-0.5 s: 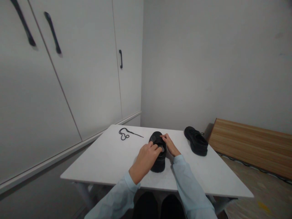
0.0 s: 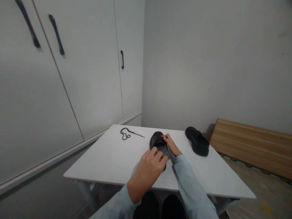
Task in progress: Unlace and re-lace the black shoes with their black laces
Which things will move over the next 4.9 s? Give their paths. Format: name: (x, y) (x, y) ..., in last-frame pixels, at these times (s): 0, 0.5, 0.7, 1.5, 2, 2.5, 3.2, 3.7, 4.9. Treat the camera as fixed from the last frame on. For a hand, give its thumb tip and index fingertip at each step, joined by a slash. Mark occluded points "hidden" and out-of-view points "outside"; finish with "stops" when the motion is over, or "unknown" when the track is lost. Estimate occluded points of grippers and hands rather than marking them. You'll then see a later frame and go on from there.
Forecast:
gray insole: (163, 151) (161, 155) (161, 155) (162, 152) (160, 154) (157, 143) (141, 135) hidden (124, 133)
left hand: (163, 160)/(164, 159) (166, 167)/(168, 162) (167, 167)/(169, 162) (159, 148)/(163, 148) (155, 141)/(154, 141) (153, 145)/(152, 140) (136, 138)/(139, 134) unknown
right hand: (164, 137)/(162, 138) (164, 137)/(165, 137) (164, 138)/(165, 138) (166, 145)/(163, 138) (165, 137)/(162, 130) (165, 134)/(164, 131) (164, 139)/(162, 139) stops

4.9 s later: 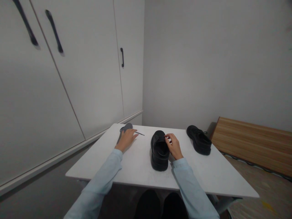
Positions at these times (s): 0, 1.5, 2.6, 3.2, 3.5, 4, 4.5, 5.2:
black shoe: (160, 150) (158, 149) (125, 132) (123, 132) stops
left hand: (138, 135)/(138, 132) (154, 162)/(159, 151) (121, 141)/(125, 133) (118, 142)/(122, 133) (118, 142)/(122, 133) (155, 144)/(156, 138) (160, 148)/(162, 146) (159, 148)/(161, 149)
right hand: (166, 138)/(164, 137) (171, 137)/(169, 135) (170, 138)/(167, 136) (169, 139)/(167, 137) (169, 138)/(167, 137) (169, 139)/(167, 137) (170, 138)/(168, 136) (206, 146)/(207, 140)

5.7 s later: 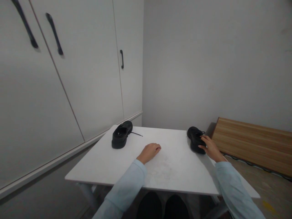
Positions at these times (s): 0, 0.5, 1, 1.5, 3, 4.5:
black shoe: (197, 140) (179, 141) (164, 149) (163, 151) stops
black shoelace: (200, 133) (183, 132) (166, 138) (166, 140) stops
left hand: (159, 149)/(161, 150) (158, 145)/(160, 145) (157, 140)/(158, 139) (162, 143)/(163, 138) (162, 144)/(162, 138) (158, 141)/(158, 143)
right hand: (200, 144)/(198, 140) (181, 146)/(180, 143) (167, 158)/(165, 157) (166, 164)/(163, 159) (173, 136)/(173, 138) (170, 139)/(168, 139)

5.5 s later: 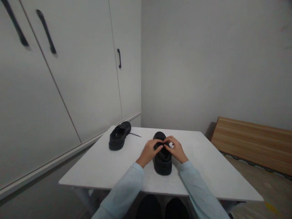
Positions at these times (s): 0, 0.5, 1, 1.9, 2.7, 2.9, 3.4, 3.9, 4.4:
black shoelace: (163, 143) (164, 143) (163, 143) (163, 142) (164, 142) (163, 142) (164, 141) (170, 142) (172, 144)
right hand: (164, 145)/(163, 143) (166, 145)/(163, 143) (166, 145)/(163, 143) (165, 143)/(165, 142) (166, 143)/(165, 142) (166, 144)/(164, 142) (167, 141)/(166, 140) (179, 135)/(179, 135) (191, 136)/(184, 136)

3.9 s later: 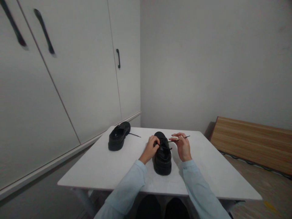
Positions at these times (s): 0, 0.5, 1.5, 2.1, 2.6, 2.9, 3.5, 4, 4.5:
left hand: (157, 145)/(158, 145) (159, 143)/(162, 140) stops
right hand: (179, 135)/(178, 135) (190, 136)/(183, 136) (164, 141)/(165, 141) (166, 139)/(166, 140) (165, 142)/(167, 137) (167, 140)/(168, 137) (169, 138)/(170, 138) (168, 143)/(168, 140) (167, 144)/(168, 141)

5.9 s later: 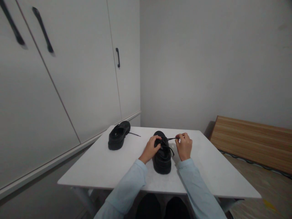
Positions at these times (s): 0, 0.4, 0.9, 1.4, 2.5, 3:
black shoelace: (170, 139) (170, 140) (163, 142) (162, 141) (160, 140) (159, 140)
left hand: (159, 145)/(162, 139) (159, 145)/(161, 140) (159, 140)/(159, 140) (159, 141)/(158, 141) (158, 139)/(154, 137) (156, 141)/(153, 137)
right hand: (178, 138)/(176, 138) (176, 140)/(175, 135) (167, 142)/(165, 136) (165, 144)/(164, 138) stops

